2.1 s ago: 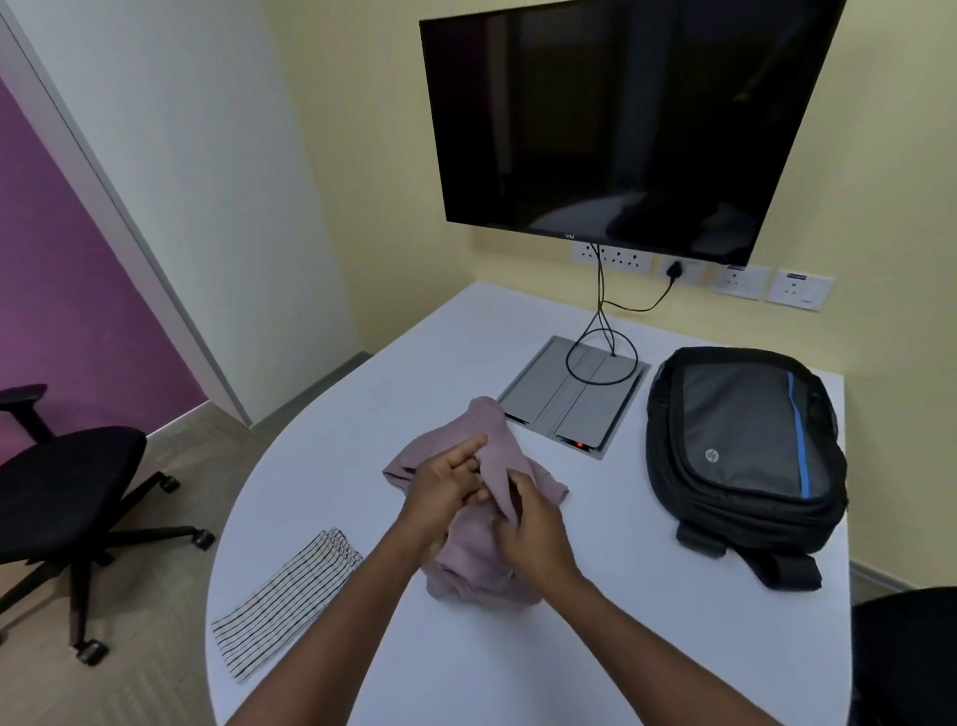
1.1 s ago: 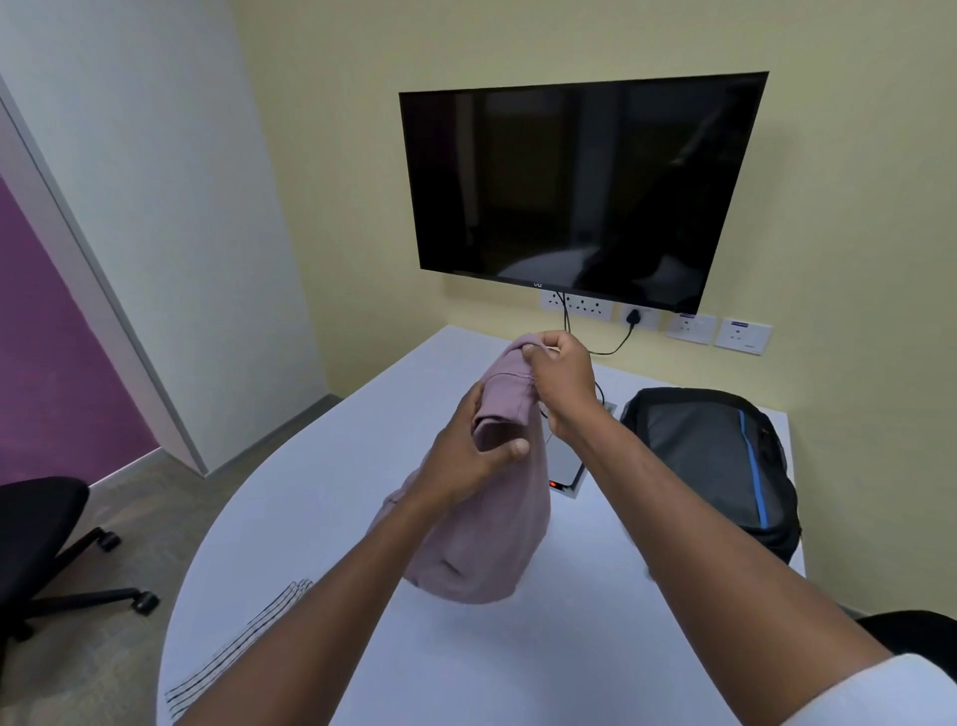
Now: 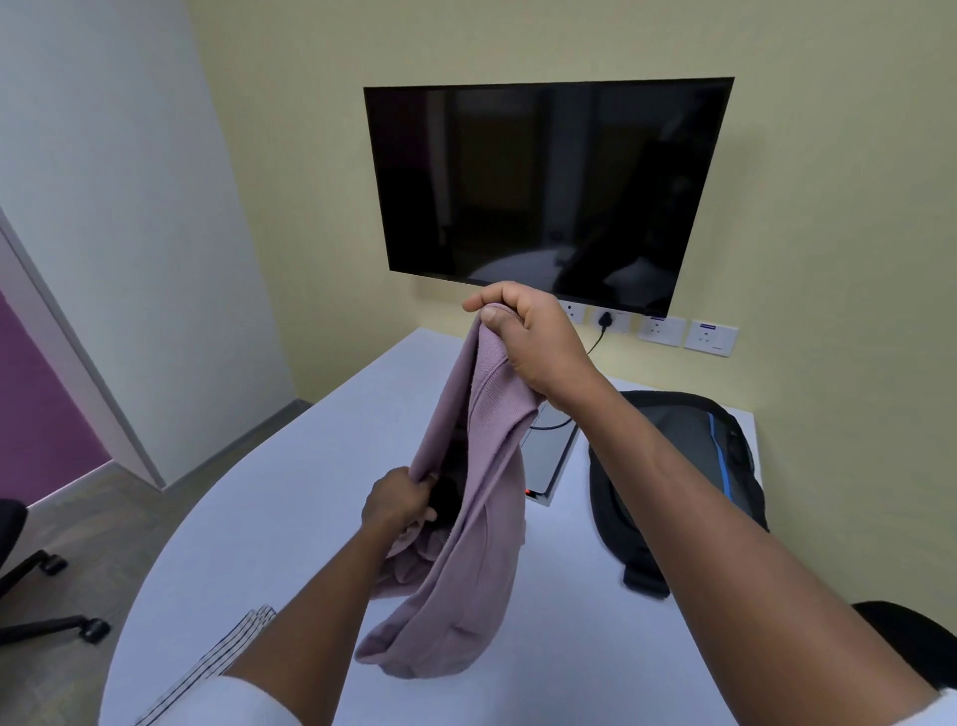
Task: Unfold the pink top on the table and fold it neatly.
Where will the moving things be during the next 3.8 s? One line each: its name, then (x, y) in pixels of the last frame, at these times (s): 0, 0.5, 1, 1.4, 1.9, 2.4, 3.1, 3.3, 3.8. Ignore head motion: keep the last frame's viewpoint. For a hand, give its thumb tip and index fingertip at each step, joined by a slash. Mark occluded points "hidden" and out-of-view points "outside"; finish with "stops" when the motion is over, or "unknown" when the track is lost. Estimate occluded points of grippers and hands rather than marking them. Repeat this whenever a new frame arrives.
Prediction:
pink sweatshirt: (467, 516) (495, 459) (454, 423) (427, 474) (453, 468) (476, 455) (441, 444) (443, 447) (458, 427)
left hand: (431, 474)/(426, 493) (384, 362)/(383, 386) (397, 296)/(405, 317) (432, 312)/(438, 330) (429, 366)/(424, 349) (383, 364)/(378, 374) (456, 294)/(449, 297) (460, 325)/(458, 298) (428, 293)/(429, 315)
right hand: (491, 310)/(467, 305) (624, 295)/(601, 287) (576, 387)/(566, 381) (441, 367)/(449, 353) (485, 339)/(471, 340) (541, 326)/(521, 327) (448, 362)/(475, 319) (468, 338)/(477, 330) (489, 331)/(507, 324)

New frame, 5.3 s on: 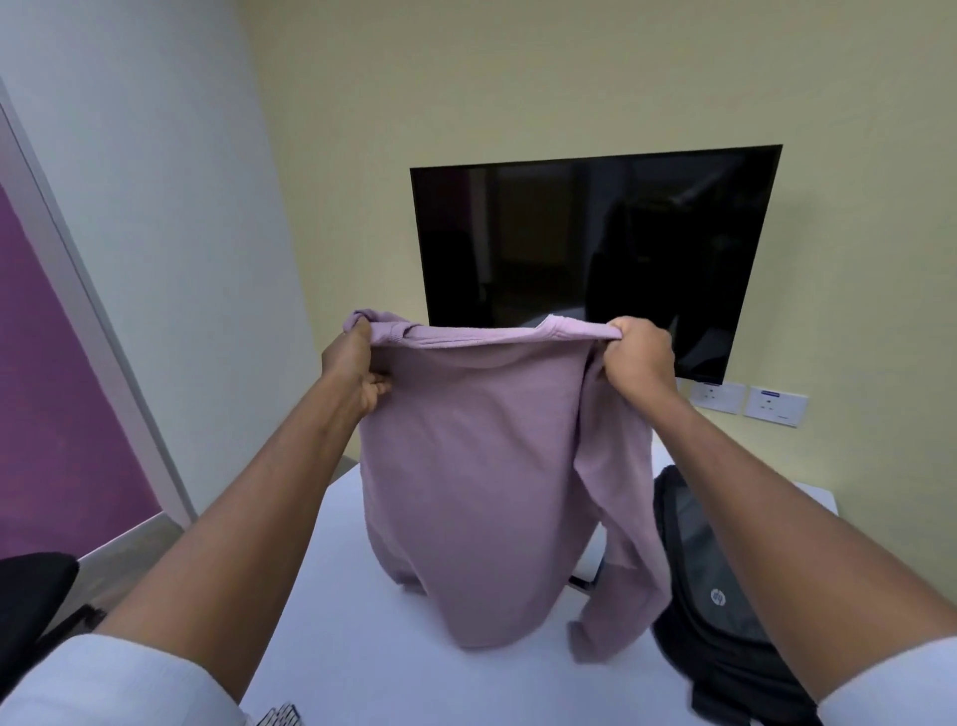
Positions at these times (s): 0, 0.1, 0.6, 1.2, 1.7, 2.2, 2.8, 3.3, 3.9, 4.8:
pink sweatshirt: (493, 472) (495, 450) (475, 423) (477, 547) (497, 538) (492, 460) (506, 545) (531, 685) outside outside
left hand: (369, 317)/(371, 323) (360, 300)/(369, 301) (351, 294)/(361, 313) (406, 481)/(402, 472) (381, 444)/(359, 478) (386, 374)/(398, 360) (367, 590)/(380, 555) outside outside outside
right hand: (629, 345)/(603, 342) (635, 318)/(606, 316) (633, 307)/(623, 317) (620, 396)/(617, 410) (646, 428)/(630, 435) (638, 360)/(616, 360) (693, 581)/(661, 552) outside outside outside

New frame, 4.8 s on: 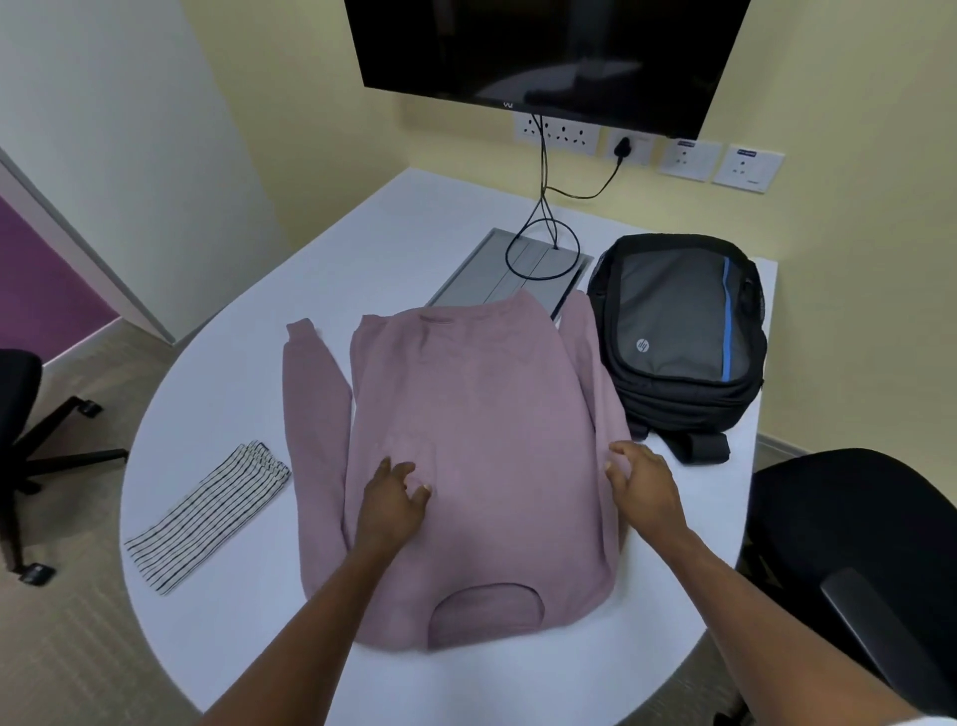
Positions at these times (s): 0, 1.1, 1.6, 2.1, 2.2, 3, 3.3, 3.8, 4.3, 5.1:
pink sweatshirt: (471, 472) (473, 415) (495, 433) (462, 450) (461, 451) (450, 460) (450, 460) (438, 460) (449, 455) (466, 449)
left hand: (430, 481)/(415, 464) (606, 323)/(592, 334) (563, 274)/(570, 291) (484, 342)/(489, 364) (488, 343)/(492, 359) (443, 351)/(437, 357) (371, 367)/(375, 372) (288, 379)/(289, 377) (306, 370)/(308, 374) (392, 287)/(389, 307)
right hand: (611, 461)/(614, 447) (598, 438)/(619, 398) (584, 432)/(590, 394) (499, 468)/(497, 444) (500, 471)/(496, 446) (477, 453)/(477, 431) (417, 467)/(421, 440) (292, 542)/(320, 505) (325, 583)/(346, 518) (410, 481)/(400, 489)

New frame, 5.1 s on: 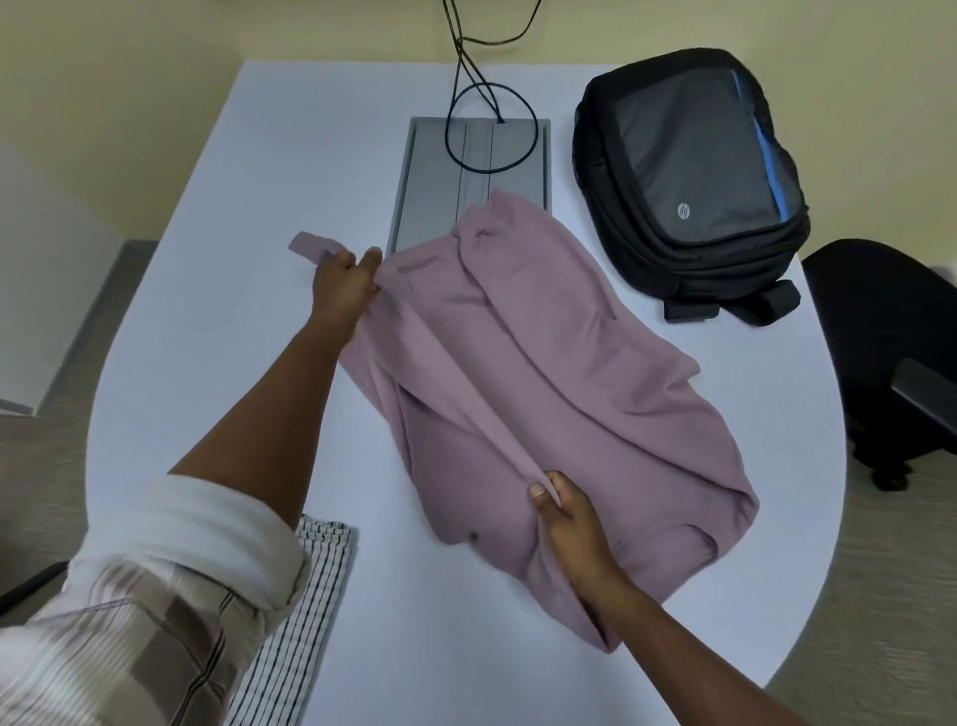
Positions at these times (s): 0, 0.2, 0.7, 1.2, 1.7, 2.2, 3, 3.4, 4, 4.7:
pink sweatshirt: (546, 412) (537, 413) (536, 412) (526, 393) (518, 388) (515, 386) (545, 384) (567, 367) (587, 357) (569, 398)
left hand: (378, 250)/(376, 278) (447, 279)/(407, 262) (412, 332)/(399, 305) (368, 348)/(341, 324) (372, 347)/(359, 348) (344, 348)/(345, 348) (374, 227)/(375, 242) (508, 161)/(495, 178) (561, 308)/(543, 269) (537, 397)/(490, 358)
right hand: (533, 488)/(527, 501) (582, 472)/(587, 454) (560, 487)/(550, 459) (537, 606)/(546, 544) (577, 610)/(559, 550) (582, 607)/(560, 559) (633, 541)/(620, 546) (713, 477)/(696, 468) (695, 425)/(690, 390) (687, 455)/(661, 413)

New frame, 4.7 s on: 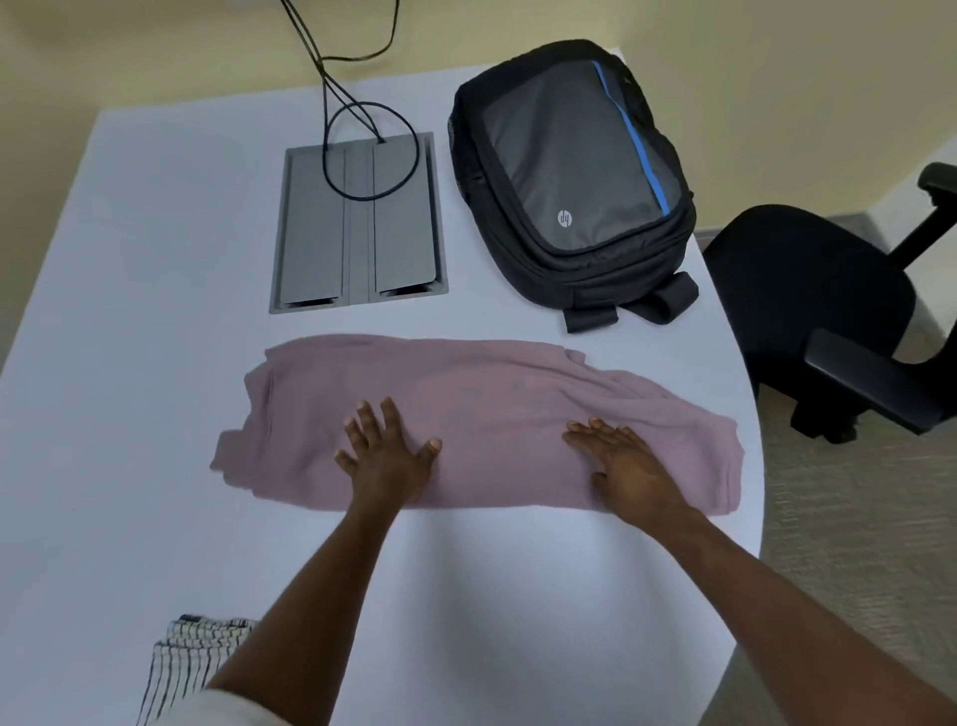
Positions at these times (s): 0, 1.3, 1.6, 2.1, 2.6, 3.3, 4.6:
pink sweatshirt: (486, 427) (460, 442) (455, 442) (452, 444) (446, 452) (314, 498) (447, 488)
left hand: (437, 441)/(384, 406) (361, 436)/(328, 396) (294, 442)/(249, 416) (275, 450)/(235, 456) (255, 465)/(228, 467) (55, 478)/(22, 466) (504, 461)/(471, 399)
right hand: (600, 478)/(569, 436) (577, 403)/(598, 362) (558, 406)/(570, 364) (433, 449)/(454, 395) (412, 477)/(428, 419) (307, 526)/(328, 461) (573, 485)/(569, 444)

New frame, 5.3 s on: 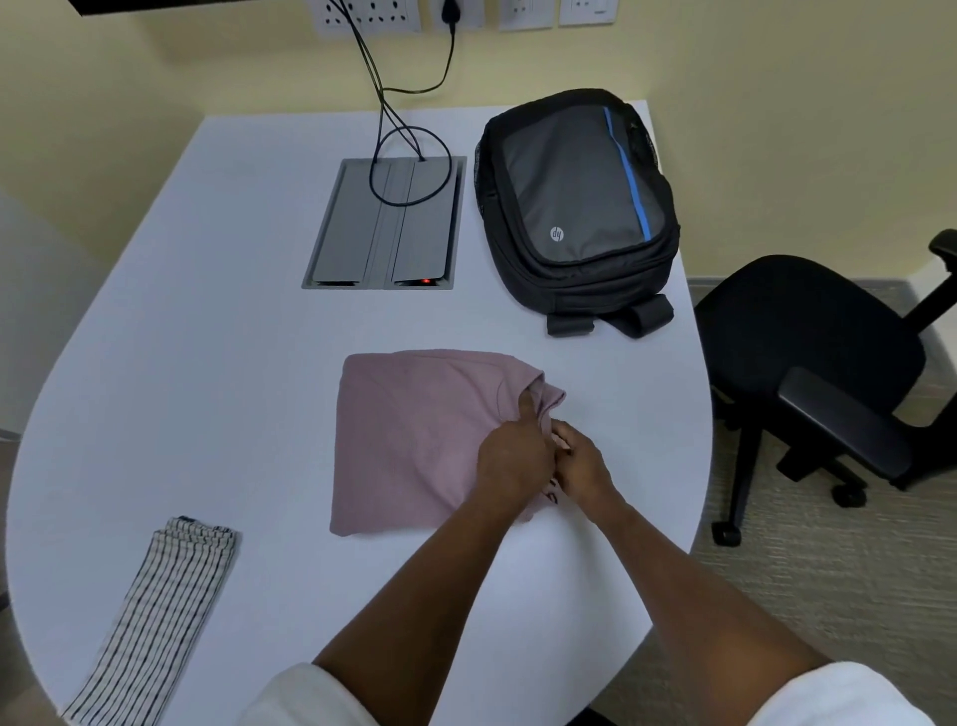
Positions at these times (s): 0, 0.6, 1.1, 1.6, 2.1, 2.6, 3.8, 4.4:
pink sweatshirt: (441, 439) (451, 440) (445, 444) (446, 444) (419, 465) (376, 532) (283, 646) (246, 652)
left hand: (545, 431)/(526, 381) (438, 427)/(414, 386) (428, 450)/(394, 402) (405, 448)/(358, 403) (378, 483)/(321, 459) (338, 570)/(284, 578) (239, 716)/outside (132, 712)/outside
right hand: (551, 444)/(536, 433) (505, 399)/(521, 363) (463, 456)/(483, 401) (472, 454)/(505, 400) (457, 469)/(464, 403) (420, 504)/(392, 438) (322, 594)/(273, 538) (223, 554)/(236, 512)

